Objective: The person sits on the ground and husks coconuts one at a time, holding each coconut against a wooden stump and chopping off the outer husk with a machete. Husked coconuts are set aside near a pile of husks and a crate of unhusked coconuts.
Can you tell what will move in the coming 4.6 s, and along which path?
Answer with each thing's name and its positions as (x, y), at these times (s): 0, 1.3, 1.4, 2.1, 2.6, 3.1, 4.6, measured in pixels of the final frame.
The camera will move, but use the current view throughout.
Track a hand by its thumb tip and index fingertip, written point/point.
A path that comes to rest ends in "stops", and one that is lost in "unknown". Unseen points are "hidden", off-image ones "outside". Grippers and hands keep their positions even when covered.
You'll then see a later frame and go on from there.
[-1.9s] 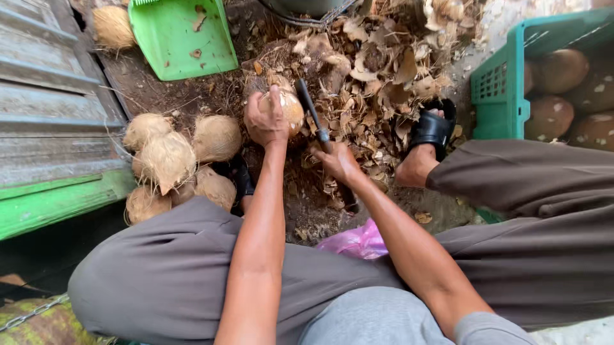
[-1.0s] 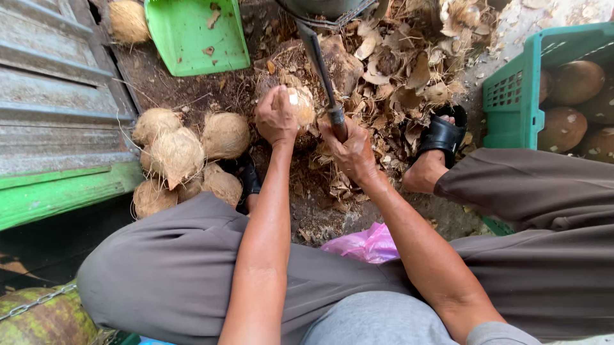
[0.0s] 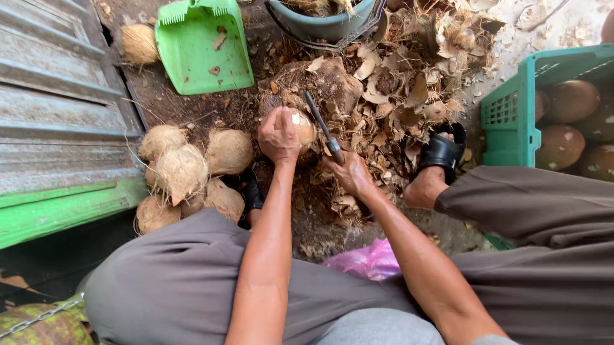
machete with wooden handle: (333, 146) (333, 144) (336, 138) (345, 138) stops
smooth brown peeled coconut: (293, 130) (292, 129) (292, 126) (301, 123) (303, 123) (297, 128) (299, 126)
left hand: (282, 107)/(285, 109) (288, 108)/(280, 112) (291, 105)/(283, 114) (291, 103)/(292, 105) (296, 101)/(297, 106) (303, 115)/(283, 100) (284, 104)/(289, 109)
right hand: (327, 157)/(330, 160) (324, 158)/(333, 169) (328, 152)/(335, 164) (338, 158)/(344, 165) (337, 150)/(346, 163) (333, 155)/(338, 158) (329, 150)/(338, 164)

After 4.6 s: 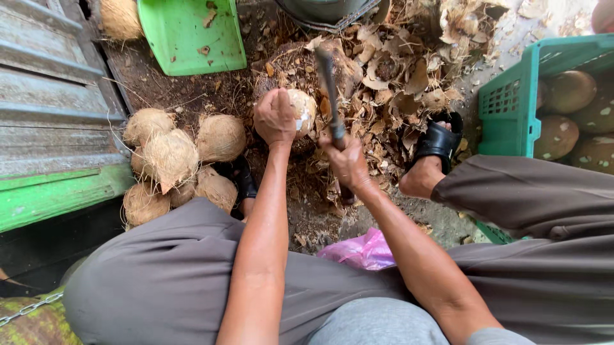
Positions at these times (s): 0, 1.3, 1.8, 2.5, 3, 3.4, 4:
smooth brown peeled coconut: (293, 112) (286, 117) (294, 111) (301, 106) (300, 111) (300, 111) (272, 111)
left hand: (278, 89)/(283, 95) (279, 99)/(274, 94) (277, 87)/(286, 89) (286, 81)/(291, 100) (285, 82)/(294, 95) (295, 82)/(294, 95) (250, 102)/(258, 90)
right hand: (324, 138)/(333, 152) (324, 139)/(328, 144) (337, 136)/(342, 149) (336, 134)/(349, 147) (345, 137)/(348, 142) (341, 137)/(351, 152) (327, 132)/(339, 143)

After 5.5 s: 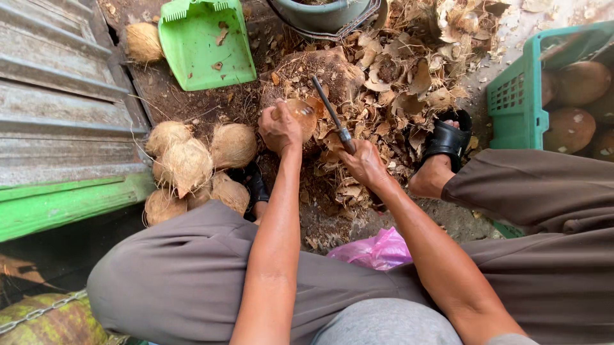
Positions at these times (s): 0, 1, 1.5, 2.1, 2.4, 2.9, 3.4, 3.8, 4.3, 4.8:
machete with wooden handle: (343, 135) (338, 132) (319, 135) (321, 140) (328, 127) (321, 148) (317, 150) (320, 136) (316, 128) (366, 110)
smooth brown peeled coconut: (294, 121) (291, 121) (277, 127) (282, 129) (282, 125) (270, 117) (516, 101) hidden hidden hidden
left hand: (283, 97)/(282, 113) (274, 102)/(277, 115) (262, 108)/(268, 118) (269, 104)/(275, 116) (280, 101)/(270, 111) (266, 97)/(252, 105) (528, 82)/(496, 71) (440, 85)/(425, 72) (193, 136)/(149, 134) (202, 145)/(161, 151)
right hand: (339, 147)/(344, 158) (331, 152)/(340, 161) (313, 151)/(331, 161) (318, 149)/(335, 159) (326, 150)/(337, 158) (319, 163)/(331, 170) (309, 165)/(319, 170) (311, 153)/(321, 158) (309, 145)/(323, 152) (360, 127)/(367, 131)

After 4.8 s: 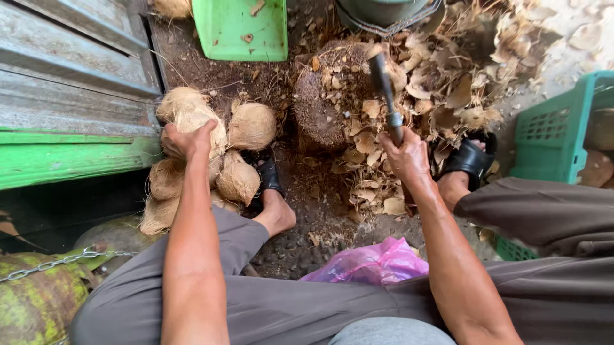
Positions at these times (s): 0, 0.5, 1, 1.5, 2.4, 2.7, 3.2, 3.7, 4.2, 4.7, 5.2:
machete with wooden handle: (394, 120) (410, 122) (479, 96) (460, 102) (362, 143) (373, 131) (390, 128) (368, 144) (407, 119) (416, 122) (416, 122)
pale fibrous pointed coconut: (199, 132) (301, 78) (329, 104) (330, 111) (329, 118) (335, 118) (334, 113) (327, 115) (329, 124) (331, 110) (330, 111)
left hand: (215, 122)/(170, 120) (317, 83)/(272, 38) (306, 76)/(297, 85) (309, 87)/(303, 98) (321, 104)/(291, 82) (341, 107)/(310, 78) (330, 95)/(309, 83) (319, 96)/(307, 88) (334, 110)/(315, 87) (341, 104)/(330, 86) (340, 95)/(330, 86)
right hand: (385, 135)/(390, 141) (397, 140)/(406, 144) (426, 108)/(424, 115) (406, 124)/(402, 136) (350, 160)/(352, 168) (355, 145)/(356, 153) (364, 137)/(376, 155) (355, 156)/(356, 162) (387, 130)/(401, 140) (348, 133)/(349, 96) (349, 125)/(352, 116)

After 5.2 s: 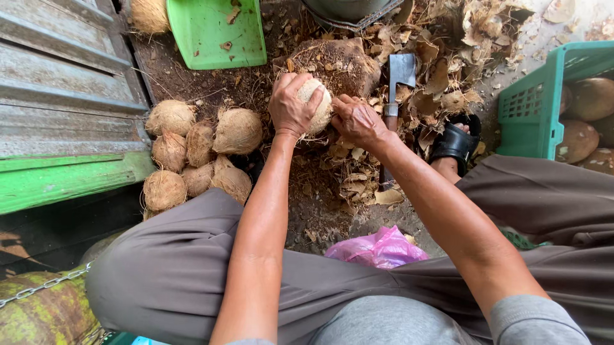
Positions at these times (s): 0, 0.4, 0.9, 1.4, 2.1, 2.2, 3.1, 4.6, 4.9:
machete with wooden handle: (391, 109) (391, 109) (391, 109) (391, 109) (396, 102) (395, 103) (437, 50) (342, 85) (331, 82)
pale fibrous pointed coconut: (307, 106) (306, 106) (312, 104) (316, 98) (315, 92) (314, 91) (311, 103) (305, 116) (303, 111)
left hand: (320, 89)/(310, 82) (313, 86)/(306, 76) (324, 83)/(306, 76) (335, 76)/(307, 70) (339, 93)/(296, 61) (335, 92)/(299, 68) (302, 77)/(288, 91) (293, 89)/(284, 94) (292, 88)/(285, 95)
right hand: (333, 118)/(335, 109) (330, 125)/(333, 98) (343, 137)/(350, 144) (406, 143)/(403, 142) (381, 142)/(400, 136) (378, 151)/(395, 141) (412, 86)/(412, 82) (338, 103)/(348, 106) (341, 102)/(343, 103)

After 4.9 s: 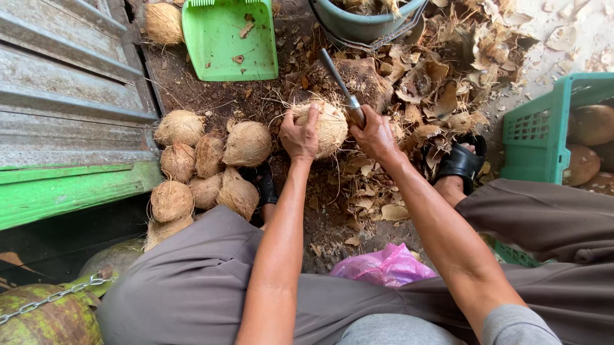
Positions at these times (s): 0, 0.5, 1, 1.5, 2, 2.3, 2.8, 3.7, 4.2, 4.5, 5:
machete with wooden handle: (352, 103) (440, 21) (391, 161) (423, 135) (411, 147) (397, 140) (383, 145) (397, 135) (415, 134) (375, 145) (386, 138)
left hand: (312, 106)/(301, 111) (289, 117)/(301, 102) (327, 106)/(298, 108) (310, 98)/(306, 108) (314, 102)/(309, 119) (314, 103)/(310, 120) (316, 97)/(301, 109) (324, 101)/(295, 103) (310, 94)/(305, 104) stops
right hand: (358, 121)/(360, 122) outside (384, 176)/(391, 177) (400, 157)/(399, 161) (392, 158)/(391, 164) (380, 161)/(382, 165) (370, 153)/(373, 157) (381, 149)/(386, 158) (391, 150)/(389, 160) (361, 156)/(369, 170) (369, 153)/(372, 162)

